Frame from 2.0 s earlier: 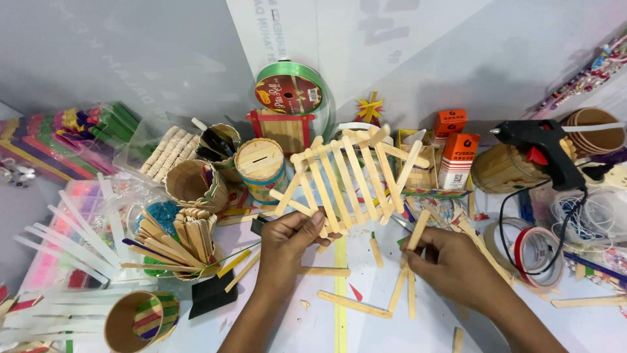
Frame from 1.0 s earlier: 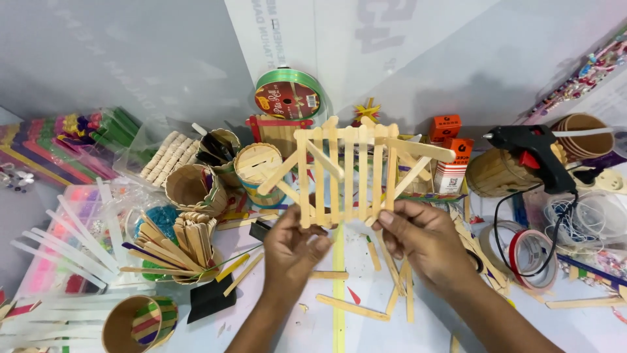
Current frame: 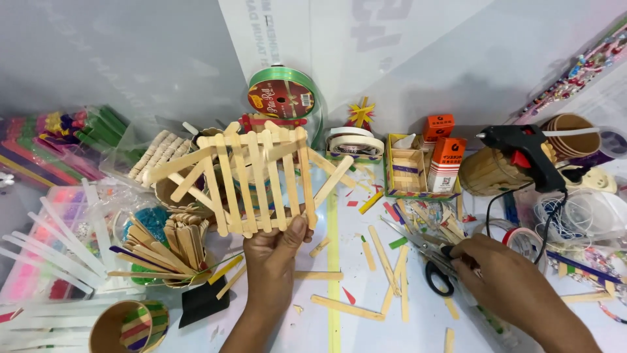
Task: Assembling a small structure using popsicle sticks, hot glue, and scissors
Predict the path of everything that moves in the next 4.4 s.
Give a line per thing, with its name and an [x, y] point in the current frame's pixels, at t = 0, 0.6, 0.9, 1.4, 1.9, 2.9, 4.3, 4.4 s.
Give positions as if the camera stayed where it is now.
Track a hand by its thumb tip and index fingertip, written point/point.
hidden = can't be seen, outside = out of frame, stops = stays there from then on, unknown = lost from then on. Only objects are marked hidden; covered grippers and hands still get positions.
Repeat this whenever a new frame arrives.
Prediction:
slatted popsicle stick structure: [260, 182] [265, 189] [268, 189] [273, 196] [279, 194] [282, 190] [315, 182] [316, 185]
yellow utility knife: hidden hidden hidden hidden [440, 255] [381, 258] [395, 226] [399, 226]
left hand: [301, 222]/[311, 227] [310, 224]/[319, 233] [318, 227]/[322, 224] [322, 231]/[330, 225] [320, 229]/[333, 233] [319, 227]/[331, 231] [348, 240]/[351, 240] [343, 239]/[348, 238]
right hand: [456, 266]/[452, 259] [440, 273]/[444, 268] [434, 273]/[436, 263] [450, 240]/[451, 231] [429, 211]/[417, 205] [366, 239]/[347, 231] [370, 211]/[369, 213] [374, 211]/[372, 216]

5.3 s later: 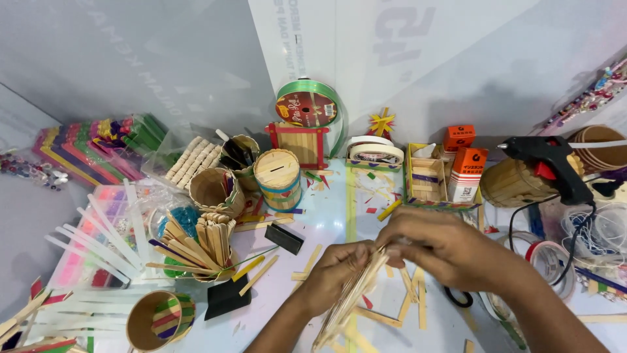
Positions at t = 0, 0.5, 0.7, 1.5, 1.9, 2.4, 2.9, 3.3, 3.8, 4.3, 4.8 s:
slatted popsicle stick structure: [353, 294] [347, 299] [351, 299] [356, 302] [352, 305] [351, 308] [350, 310] [348, 311] stops
yellow utility knife: [401, 245] [388, 255] [391, 252] [393, 264] [394, 273] [394, 286] [392, 288] [393, 289] [396, 293] [398, 293] [401, 290]
left hand: [365, 249]/[375, 269] [353, 248]/[378, 245] [349, 246]/[362, 259] [352, 256]/[359, 262] [351, 256]/[361, 256] [349, 259]/[359, 263] [351, 262]/[361, 265] [350, 262]/[361, 265] [353, 266]/[365, 269] [356, 266]/[368, 268] [354, 266]/[361, 266]
right hand: [389, 251]/[378, 249] [371, 262]/[355, 240] [386, 259]/[363, 227] [379, 265]/[367, 252] [384, 276]/[369, 263] [386, 290]/[372, 278] [384, 292]/[366, 281] [387, 294]/[358, 280] [396, 302]/[366, 285] [397, 303]/[368, 286] [396, 296]/[361, 286]

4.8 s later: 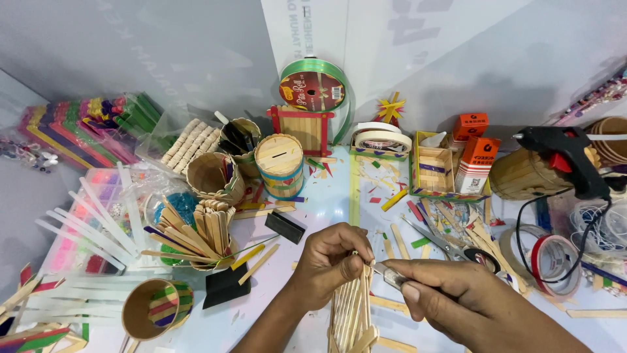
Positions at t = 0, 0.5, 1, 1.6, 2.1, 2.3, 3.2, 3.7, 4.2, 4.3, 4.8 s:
slatted popsicle stick structure: [352, 310] [349, 314] [345, 314] [343, 315] [316, 291] [318, 291] [343, 203] [298, 195] [302, 193] [309, 197] [350, 230]
yellow utility knife: [408, 284] [404, 288] [410, 291] [413, 288] [428, 265] [430, 249] [445, 239] [418, 268] [412, 261] [417, 263] [446, 259]
left hand: [361, 260]/[367, 259] [365, 263]/[370, 263] [364, 265]/[370, 267] [368, 262]/[375, 265] [349, 251]/[376, 234] [354, 252]/[385, 236] [400, 273]/[390, 234] [342, 220]/[346, 213] [348, 218]/[344, 219] [350, 221]/[348, 223] [384, 256]/[381, 257]
right hand: [402, 291]/[365, 279] [403, 299]/[368, 271] [406, 296]/[373, 279] [409, 291]/[371, 278] [425, 273]/[398, 223] [392, 258]/[381, 240] [412, 229]/[413, 222] [402, 269]/[385, 240] [418, 261]/[400, 236] [414, 276]/[406, 235] [450, 280]/[444, 241]

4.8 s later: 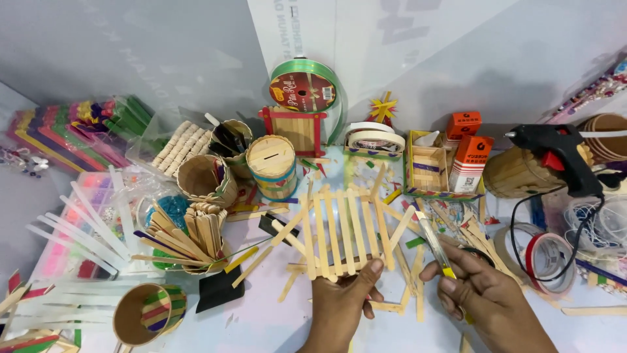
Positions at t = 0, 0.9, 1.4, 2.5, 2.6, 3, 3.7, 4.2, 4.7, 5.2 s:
slatted popsicle stick structure: [345, 231] [327, 214] [333, 211] [351, 225] stops
yellow utility knife: [441, 260] [416, 265] [402, 288] [468, 243] [438, 245] [370, 233] [413, 248] [437, 233] [449, 237] [445, 232]
plain wooden popsicle stick: [403, 266] [403, 266] [382, 281] [435, 235] [410, 241] [351, 227] stops
plain wooden popsicle stick: [299, 268] [299, 268] [299, 268] [299, 268] [299, 268] [299, 268] [299, 268] [323, 272] [346, 273] [372, 223]
plain wooden popsicle stick: [383, 307] [383, 307] [383, 307] [383, 307] [383, 307] [377, 303] [370, 292] [368, 326] stops
left hand: [378, 258]/[376, 259] [355, 243]/[356, 261] [362, 245]/[361, 258] [368, 306]/[364, 295] [364, 311]/[363, 288] [362, 310]/[364, 301] [358, 308]/[362, 299] [310, 280]/[311, 266] [312, 284]/[314, 280] [354, 240]/[356, 222]
right hand: [445, 281]/[439, 241] [400, 280]/[411, 265] [397, 299]/[402, 295] [453, 257]/[459, 251] [428, 257]/[424, 242] [376, 237]/[370, 220] [402, 265]/[391, 245] [426, 243]/[423, 240] [435, 247]/[435, 244] [433, 244]/[429, 234]

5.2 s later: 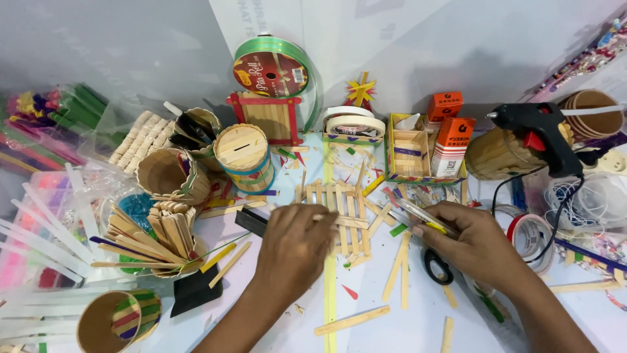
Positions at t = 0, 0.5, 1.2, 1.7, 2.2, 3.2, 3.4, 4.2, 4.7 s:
yellow utility knife: [427, 219] [409, 246] [400, 250] [384, 276] [380, 276] stops
left hand: [334, 232]/[335, 214] [347, 261]/[341, 246] [360, 250]/[360, 242] [365, 242]/[359, 244] stops
right hand: [416, 231]/[412, 221] [408, 262]/[404, 250] [399, 265]/[397, 245] [383, 299]/[385, 248] [378, 301]/[382, 252] [374, 300]/[378, 253] [374, 297]/[379, 251] [377, 295]/[379, 250] [379, 298]/[380, 250]

